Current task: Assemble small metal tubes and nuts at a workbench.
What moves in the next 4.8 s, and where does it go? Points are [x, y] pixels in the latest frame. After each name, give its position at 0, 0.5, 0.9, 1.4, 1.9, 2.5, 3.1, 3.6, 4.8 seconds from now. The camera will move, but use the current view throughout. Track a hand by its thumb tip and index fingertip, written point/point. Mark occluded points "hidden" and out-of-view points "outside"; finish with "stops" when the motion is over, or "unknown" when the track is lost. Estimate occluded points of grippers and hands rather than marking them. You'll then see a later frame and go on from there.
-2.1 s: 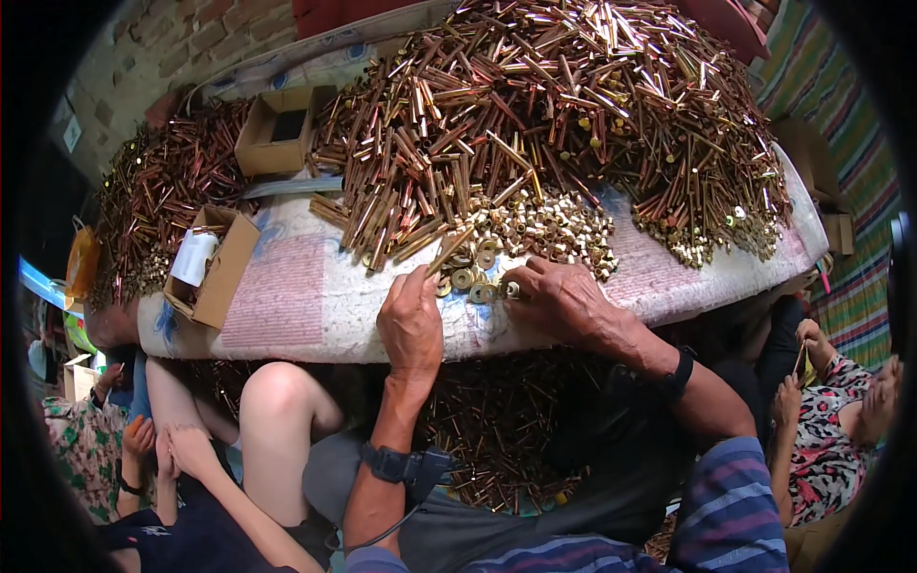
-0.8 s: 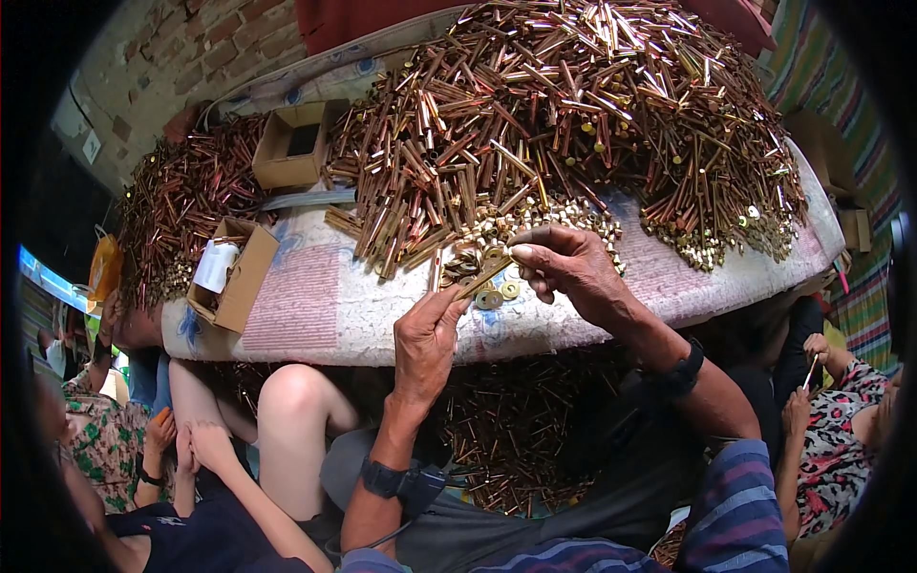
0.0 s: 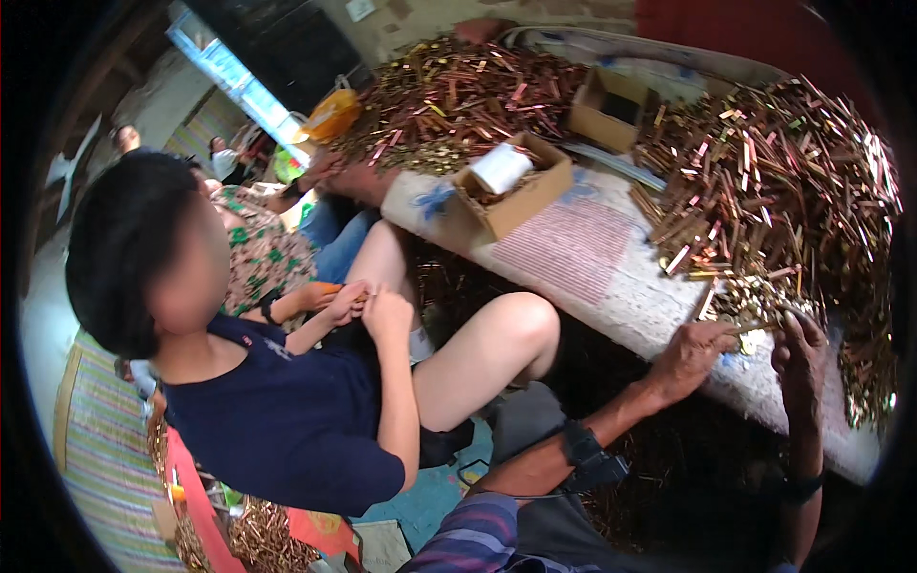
brass-colored bolt: [751, 328] [746, 321] [752, 330] [733, 321] [686, 243] [682, 241] [720, 291] [743, 330] [749, 354]
flat brass washer: hidden hidden hidden [723, 320] [676, 266] [671, 268] [701, 308] [723, 339] [735, 356]
copper-colored sleeve tube: hidden hidden hidden hidden hidden hidden [778, 289] [792, 319] [780, 350]
left hand: [729, 341]/[734, 335] [729, 335]/[732, 329] [731, 341]/[727, 342] [715, 329]/[725, 338] [681, 267]/[687, 288] [678, 273]/[684, 284] [704, 314]/[708, 322] [724, 345]/[724, 352] [734, 364]/[729, 374]
right hand: [789, 317]/[781, 309] [789, 312]/[780, 304] [790, 318]/[784, 310] [735, 332]/[726, 318] [684, 297]/[703, 306] [688, 290]/[701, 289] [802, 282]/[794, 284] [811, 314]/[802, 314] [799, 347]/[794, 347]

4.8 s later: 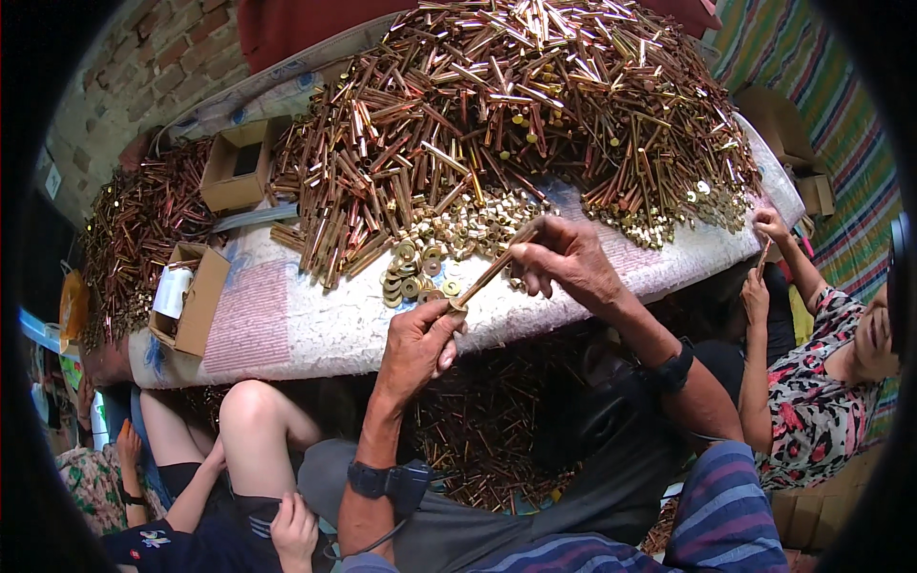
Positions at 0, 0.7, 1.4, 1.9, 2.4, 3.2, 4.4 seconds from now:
copper-colored sleeve tube: [497, 268] [466, 284] [467, 287] [472, 285] [480, 295] [480, 306] [482, 304]
small hex nut: hidden [515, 280] [504, 270] [503, 259] [506, 274] [506, 294] [508, 293]
right hand: [518, 249]/[515, 252] [519, 291]/[513, 273] [512, 272]/[529, 265] [514, 265]/[504, 254] [511, 288]/[504, 263] [498, 288]/[517, 296] [500, 278]/[512, 299]

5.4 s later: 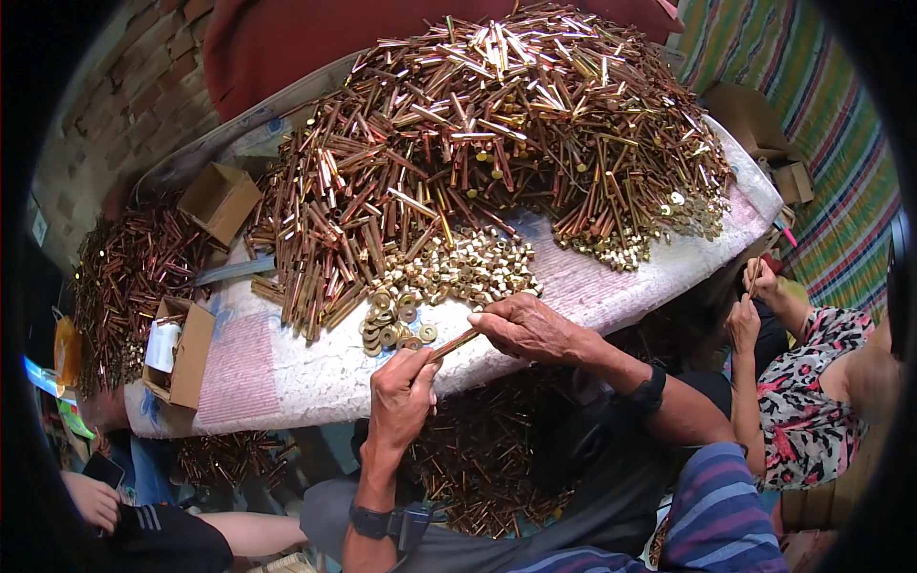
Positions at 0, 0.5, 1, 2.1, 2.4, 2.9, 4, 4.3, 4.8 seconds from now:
brass-colored bolt: hidden hidden hidden [559, 192] [523, 232] [455, 360] [430, 323] [441, 324] [436, 317]
flat brass washer: hidden hidden hidden hidden hidden hidden [447, 297] [458, 298] [428, 335]
left hand: [432, 366]/[437, 354] [433, 362]/[439, 351] [433, 363]/[434, 349] [484, 397]/[476, 376] [460, 373]/[455, 352] [433, 368]/[434, 343] [417, 352]/[424, 359] [428, 350]/[434, 349] [431, 348]/[437, 355]
right hand: [479, 329]/[488, 331] [474, 311]/[502, 340] [470, 296]/[502, 336] [557, 200]/[565, 217] [542, 257]/[547, 266] [488, 359]/[498, 363] [454, 306]/[457, 298] [464, 304]/[463, 293] [506, 296]/[503, 289]

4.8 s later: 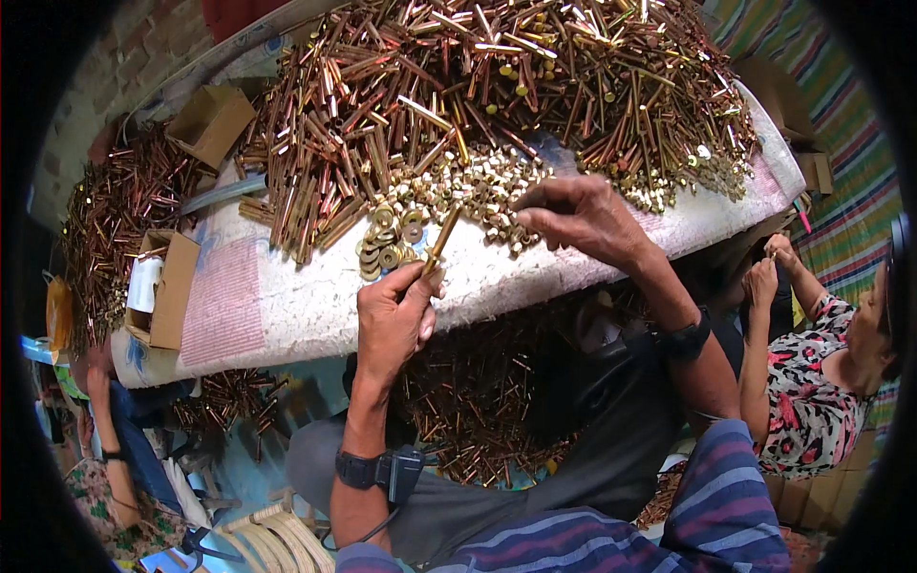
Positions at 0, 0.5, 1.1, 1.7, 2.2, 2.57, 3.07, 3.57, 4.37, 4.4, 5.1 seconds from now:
brass-colored bolt: [443, 239] [443, 237] [390, 224] [384, 232] [391, 240] [397, 239] [425, 241] [436, 240] [452, 250] [450, 251] [462, 262]
flat brass washer: [433, 259] [435, 259] [393, 251] [391, 262] [395, 271] [400, 272] [419, 272] [425, 271] [428, 277] [427, 278] [447, 282]
copper-colored sleeve tube: hidden hidden hidden hidden hidden [509, 141] [504, 141] [485, 192] [503, 210] [501, 211] [469, 255]
left hand: [435, 274]/[441, 282] [441, 269]/[449, 272] [403, 263]/[419, 275] [400, 272]/[412, 270] [408, 275]/[421, 285] [412, 274]/[424, 289] [427, 276]/[436, 288] [433, 273]/[441, 287] [428, 279]/[433, 296] [429, 279]/[433, 297] [455, 288]/[461, 290]
right hand: [525, 219]/[520, 213] [500, 242]/[497, 225] [455, 243]/[451, 224] [462, 208]/[469, 200] [517, 149]/[527, 139] [521, 151]/[539, 142] [526, 165]/[533, 173] [527, 180]/[527, 179] [537, 189]/[532, 188] [537, 189]/[533, 189] [489, 207]/[511, 236]

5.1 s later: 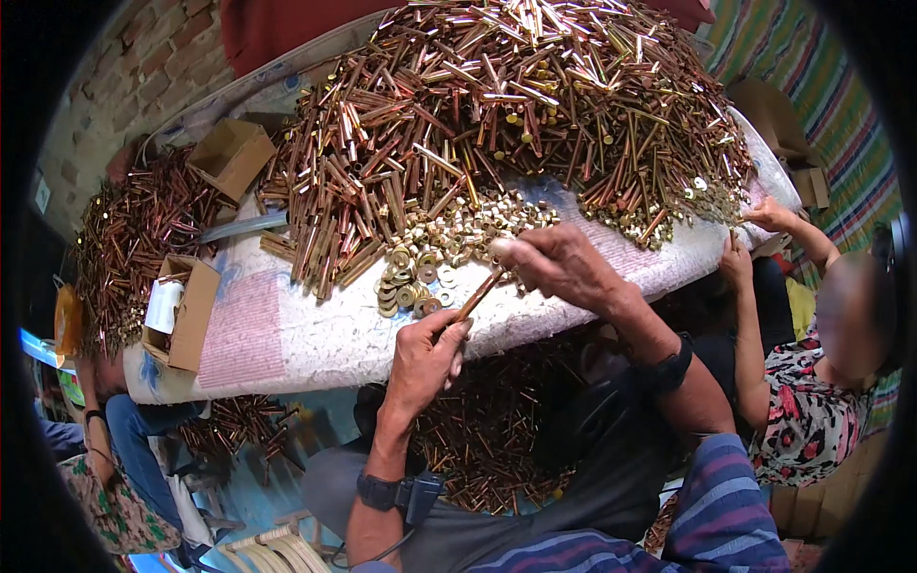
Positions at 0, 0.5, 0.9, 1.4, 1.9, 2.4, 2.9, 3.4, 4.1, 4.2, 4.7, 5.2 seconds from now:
brass-colored bolt: [474, 301] [464, 292] [469, 290] [477, 293] [479, 298] [476, 307] [474, 309] [479, 311] [494, 312] [507, 320] hidden hidden
flat brass washer: [460, 319] hidden hidden hidden hidden hidden hidden hidden hidden [488, 348] hidden hidden
copper-colored sleeve tube: [480, 294] [467, 288] [472, 287] [478, 292] [480, 297] [478, 306] [476, 307] [481, 309] [496, 311] [509, 317] hidden hidden
small hex nut: hidden [497, 266] [506, 256] [506, 264] [509, 274] [508, 286] [503, 292] hidden hidden hidden hidden hidden
left hand: [467, 325]/[472, 326] [458, 318]/[462, 329] [462, 316]/[466, 327] [462, 322]/[467, 325] [458, 324]/[462, 324] [455, 330]/[457, 323] [451, 333]/[453, 326] [459, 333]/[461, 327] [475, 339]/[467, 322] [469, 330]/[467, 326] [467, 312]/[470, 316] [468, 313]/[465, 305]
right hand: [500, 250]/[520, 276] [499, 286]/[511, 275] [517, 258]/[515, 257] [514, 277]/[506, 257] [519, 286]/[511, 266] [519, 294]/[518, 274] [502, 293]/[532, 284] [496, 289]/[525, 290] [509, 269]/[530, 290] [522, 274]/[557, 299] [569, 162]/[583, 175] [544, 190]/[545, 199]

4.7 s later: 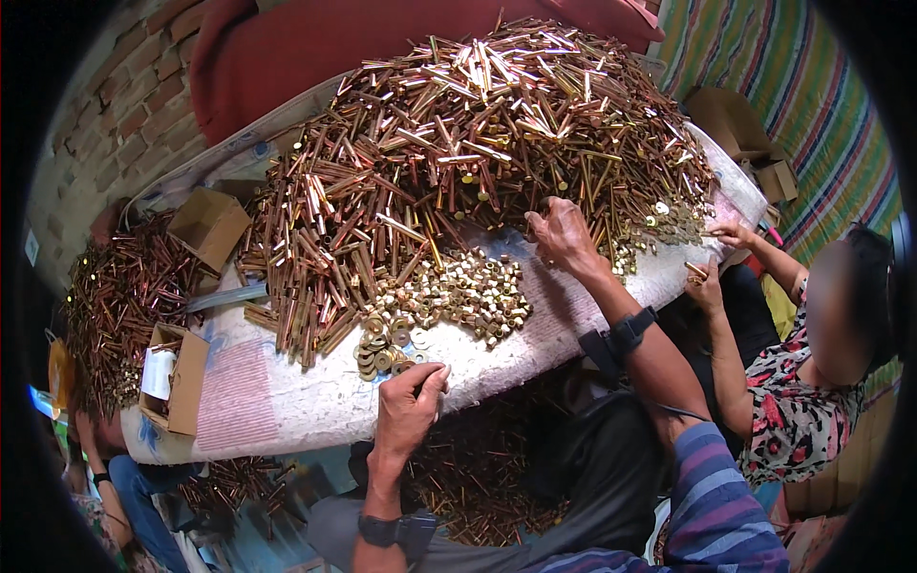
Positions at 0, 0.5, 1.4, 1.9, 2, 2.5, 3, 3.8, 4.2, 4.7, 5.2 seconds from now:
brass-colored bolt: hidden [499, 255] [381, 331] [415, 336] [426, 336] [434, 346] [444, 344] [425, 337] [437, 335] [454, 349] [445, 354]
flat brass washer: hidden hidden [425, 335] [434, 315] [439, 311] [446, 318] [435, 357] [420, 362] [426, 361] [440, 364] [432, 369]
copper-colored sleeve tube: hidden hidden hidden hidden hidden hidden hidden [460, 231] [470, 294] [458, 343] [450, 348]
left hand: [442, 369]/[446, 372] [443, 370]/[440, 361] [397, 356]/[413, 372] [421, 364]/[429, 378] [428, 364]/[436, 379] [431, 370]/[435, 378] [433, 371]/[439, 371] [427, 362]/[436, 360] [431, 363]/[439, 362] [443, 374]/[446, 360] [438, 374]/[444, 369]
right hand: [528, 212]/[544, 222] [504, 246]/[507, 252] [431, 347]/[437, 332] [439, 325]/[445, 314] [445, 320]/[451, 310] [451, 328]/[448, 307] [445, 364]/[441, 347] [479, 240]/[488, 237] [500, 276]/[494, 274] [470, 320]/[492, 324] [505, 342]/[493, 329]

